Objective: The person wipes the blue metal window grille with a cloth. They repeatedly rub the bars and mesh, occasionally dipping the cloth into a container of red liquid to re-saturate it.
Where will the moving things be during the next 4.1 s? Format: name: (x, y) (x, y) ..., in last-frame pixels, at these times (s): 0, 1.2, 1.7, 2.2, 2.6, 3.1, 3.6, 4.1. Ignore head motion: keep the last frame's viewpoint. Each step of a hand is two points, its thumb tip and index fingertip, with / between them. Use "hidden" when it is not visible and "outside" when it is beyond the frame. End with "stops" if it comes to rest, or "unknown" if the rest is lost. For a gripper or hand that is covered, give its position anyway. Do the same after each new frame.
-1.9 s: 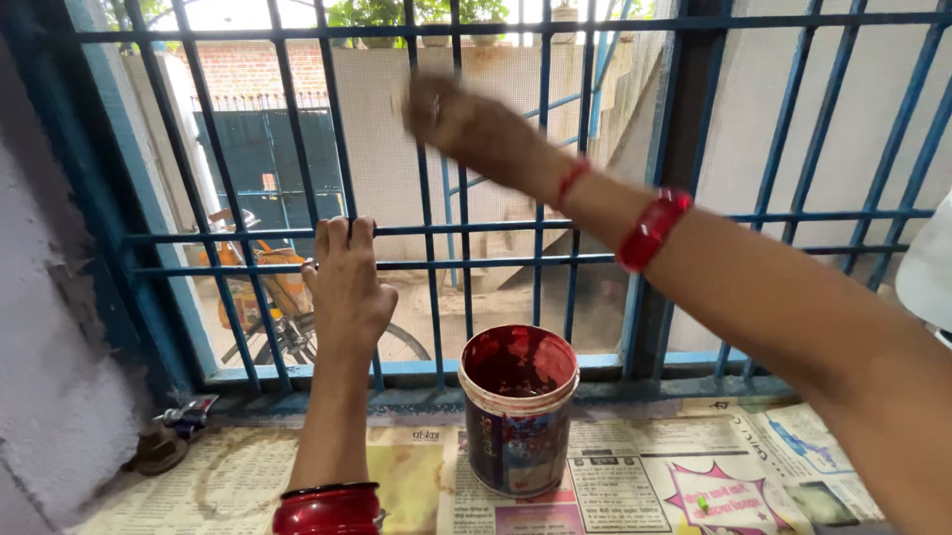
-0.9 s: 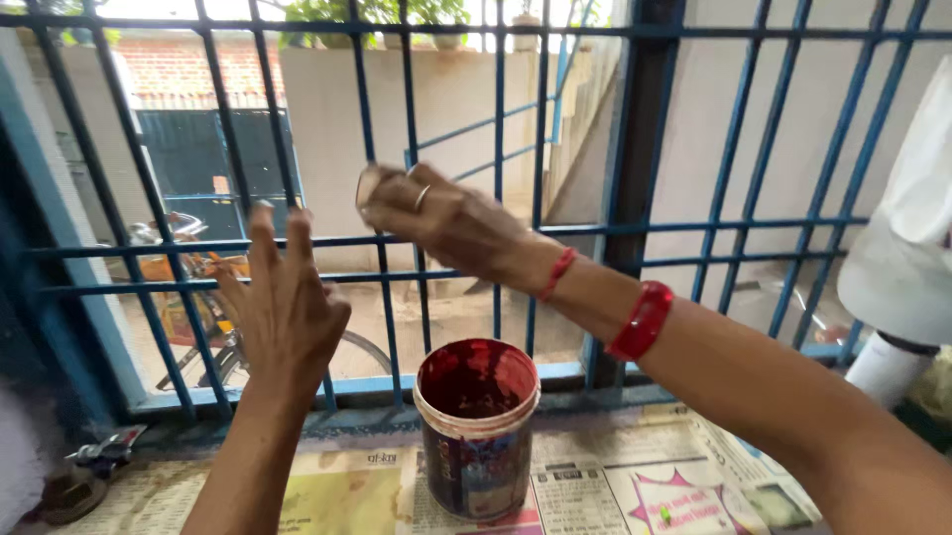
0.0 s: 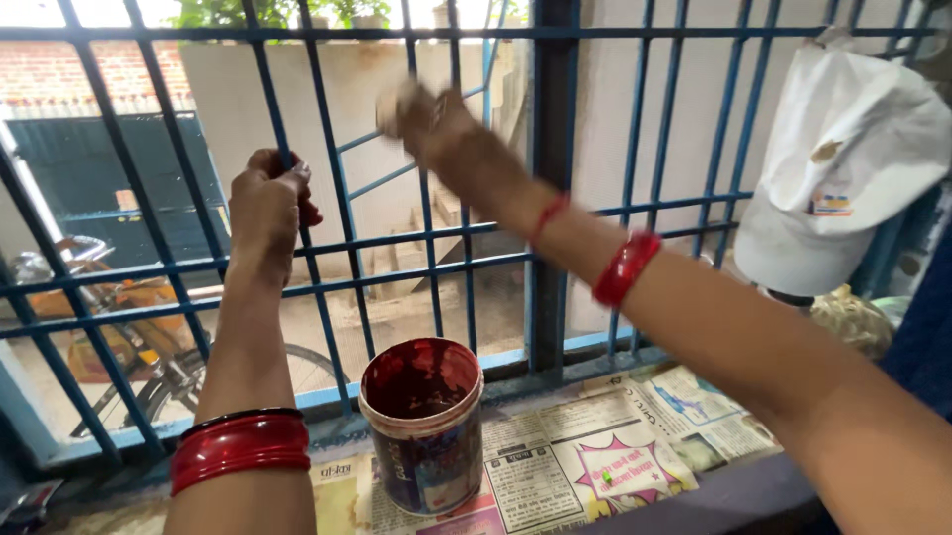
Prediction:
beige cleaning cloth: (399, 111) (392, 103) (441, 179) (443, 181) (433, 78) (446, 152) (473, 189) (518, 77)
left hand: (300, 169)/(309, 169) (324, 212)/(298, 174) (320, 212)/(294, 172) (316, 213)/(292, 172) (319, 213)/(293, 170) (318, 213)/(294, 171) (315, 227)/(284, 180) (457, 142)/(423, 111)
right hand: (411, 126)/(395, 102) (390, 124)/(381, 102) (441, 202)/(426, 193) (434, 196)/(423, 176) (418, 84)/(418, 75) (431, 155)/(433, 149) (471, 194)/(464, 188) (513, 101)/(505, 79)

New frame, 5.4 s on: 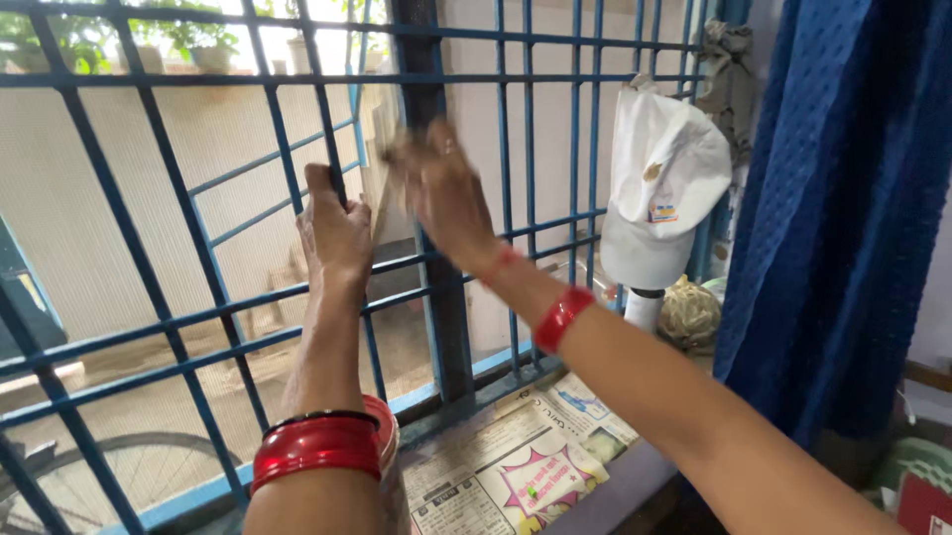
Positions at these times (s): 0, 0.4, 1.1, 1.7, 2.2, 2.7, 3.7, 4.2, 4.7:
beige cleaning cloth: (402, 160) (433, 127) (439, 144) (434, 151) (441, 223) (445, 230) (455, 261) (458, 312) (463, 368)
left hand: (355, 200)/(333, 182) (358, 202)/(332, 180) (372, 232)/(339, 183) (372, 237)/(337, 188) (372, 237)/(336, 190) (371, 239)/(339, 196) (383, 237)/(338, 194) (376, 241)/(338, 195) (377, 241)/(338, 196)
right hand: (396, 168)/(384, 149) (437, 119)/(429, 104) (434, 132)/(431, 123) (428, 144)/(433, 142) (438, 229)/(440, 230) (445, 233)/(438, 229) (464, 299)/(444, 270) (455, 355)/(440, 323) (472, 390)/(458, 389)

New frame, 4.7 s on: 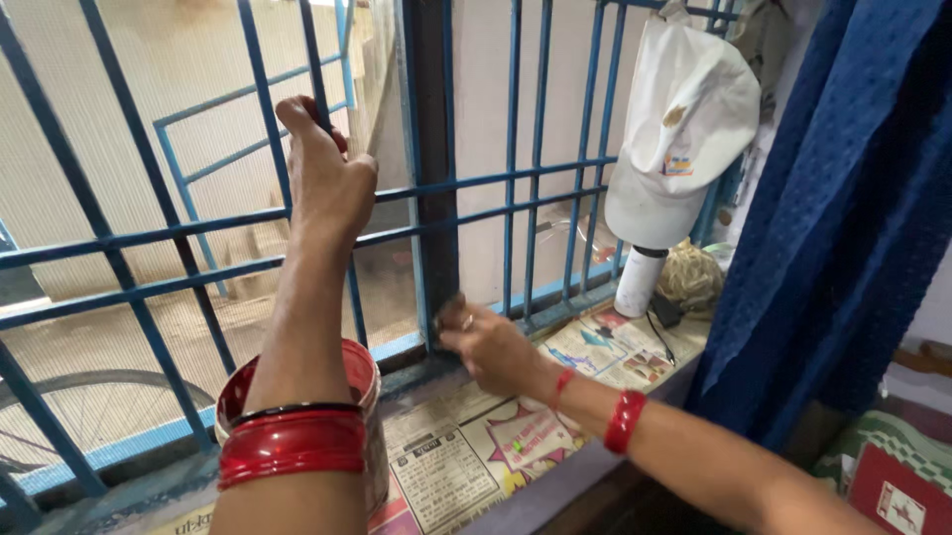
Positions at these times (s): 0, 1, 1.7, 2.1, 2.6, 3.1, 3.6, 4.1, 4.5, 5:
beige cleaning cloth: (451, 315) (441, 329) (474, 234) (476, 253) (472, 272) (472, 283) (469, 279) (521, 213) (466, 210) (476, 208)
left hand: (360, 168)/(315, 110) (355, 170)/(314, 111) (355, 169)/(318, 108) (364, 164)/(323, 107) (358, 169)/(297, 103) (359, 173)/(320, 117) (360, 173)/(318, 119) (365, 197)/(332, 132) (301, 282)/(310, 207) (262, 330)/(252, 243)
right hand: (460, 338)/(444, 337) (460, 337)/(443, 337) (462, 252)/(476, 220) (470, 264)/(469, 253) (476, 275)/(470, 279) (478, 276)/(471, 278) (475, 277)/(470, 278) (514, 221)/(533, 209) (471, 224)/(467, 207) (485, 218)/(474, 202)

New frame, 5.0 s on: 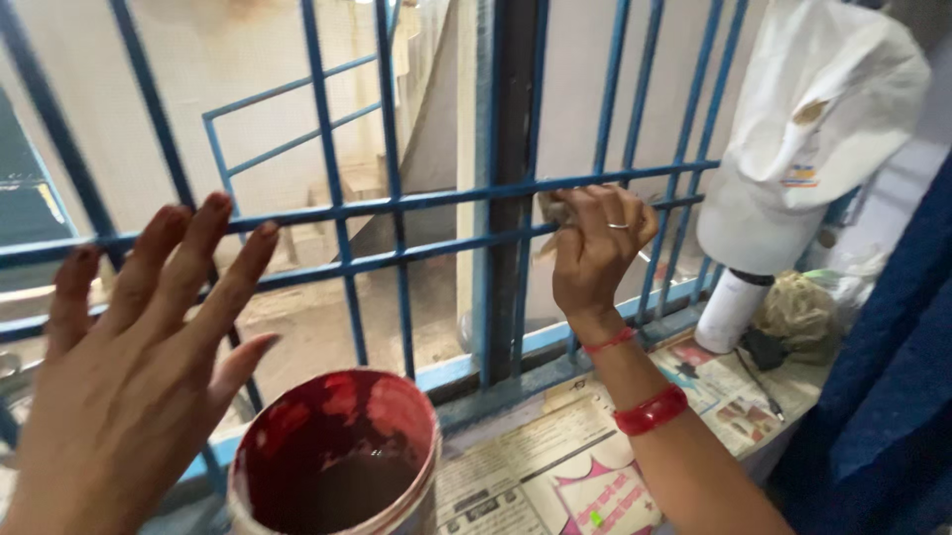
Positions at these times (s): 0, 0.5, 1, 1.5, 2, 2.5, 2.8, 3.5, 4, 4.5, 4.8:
beige cleaning cloth: (559, 210) (570, 224) (576, 103) (564, 105) (562, 134) (569, 128) (541, 120) outside outside (13, 177) outside
left hand: (273, 363)/(264, 242) (242, 402)/(277, 238) (257, 408)/(279, 237) (264, 397)/(285, 240) (261, 397)/(283, 240) (262, 387)/(291, 241) (313, 376)/(275, 211) outside (38, 193)/outside (43, 206)/outside outside
right hand: (570, 222)/(557, 202) (601, 227)/(583, 204) (578, 52)/(601, 27) (580, 93)/(563, 71) (556, 148)/(545, 120) (570, 108)/(570, 93) (548, 125)/(565, 96) (233, 130)/(213, 28) (228, 166)/(212, 67) (276, 118)/(296, 37) (276, 147)/(257, 110)

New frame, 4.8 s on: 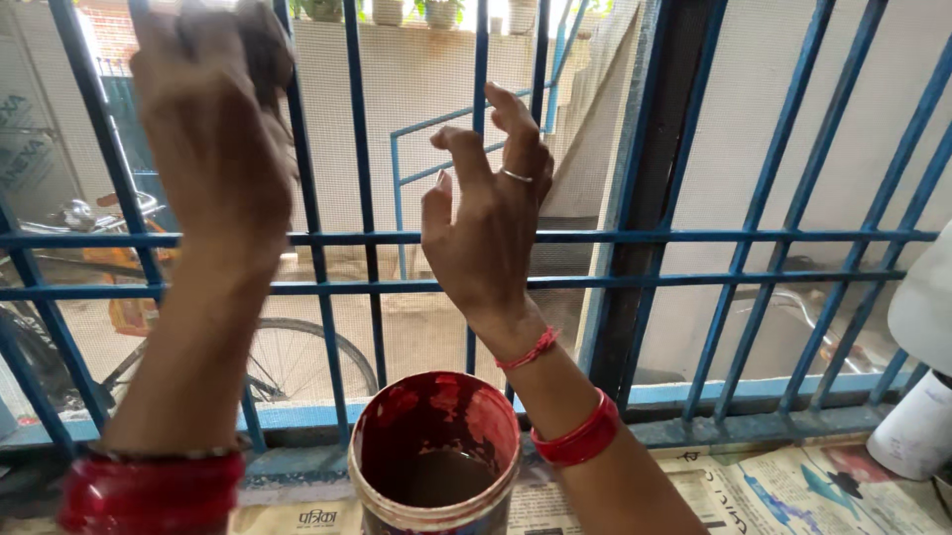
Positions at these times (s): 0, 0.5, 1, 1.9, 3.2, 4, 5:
beige cleaning cloth: (253, 52) (277, 96) (272, 130) (283, 158) (270, 254) (241, 258) (263, 312)
left hand: (260, 58)/(238, 55) (257, 115)/(234, 67) (281, 137)/(269, 106) (285, 189)/(277, 136) (352, 317)/(279, 292) (326, 292)/(264, 274) (270, 347)/(270, 322)
right hand: (446, 175)/(440, 146) (455, 173)/(432, 153) (452, 176)/(429, 162) (448, 181)/(424, 171) (441, 182)/(435, 178) stops

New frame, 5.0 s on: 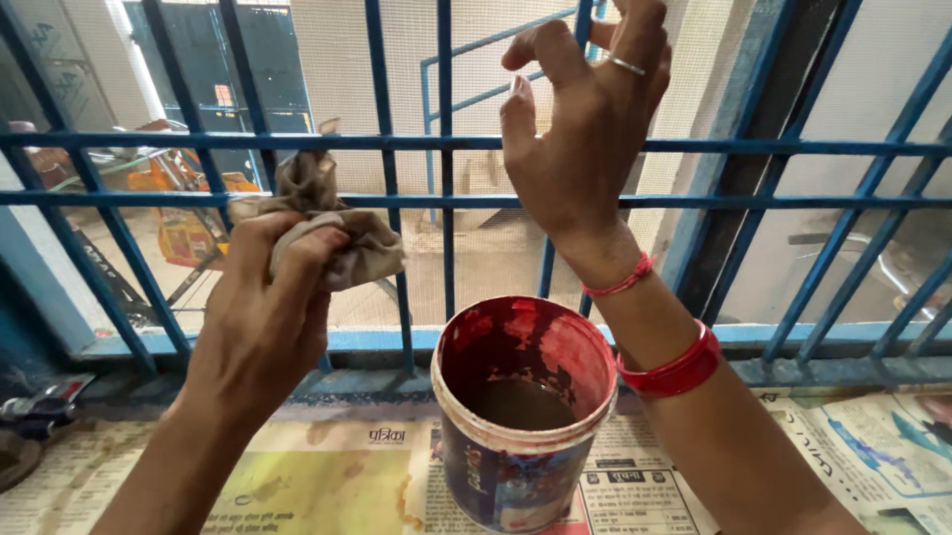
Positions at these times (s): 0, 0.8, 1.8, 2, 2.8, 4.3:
beige cleaning cloth: (327, 226) (385, 276) (357, 237) (388, 286) (384, 335) (374, 263)
left hand: (334, 267)/(336, 237) (397, 299)/(387, 266) (353, 260)/(349, 238) (389, 313)/(383, 284) (383, 344)/(390, 328) (372, 284)/(372, 277)

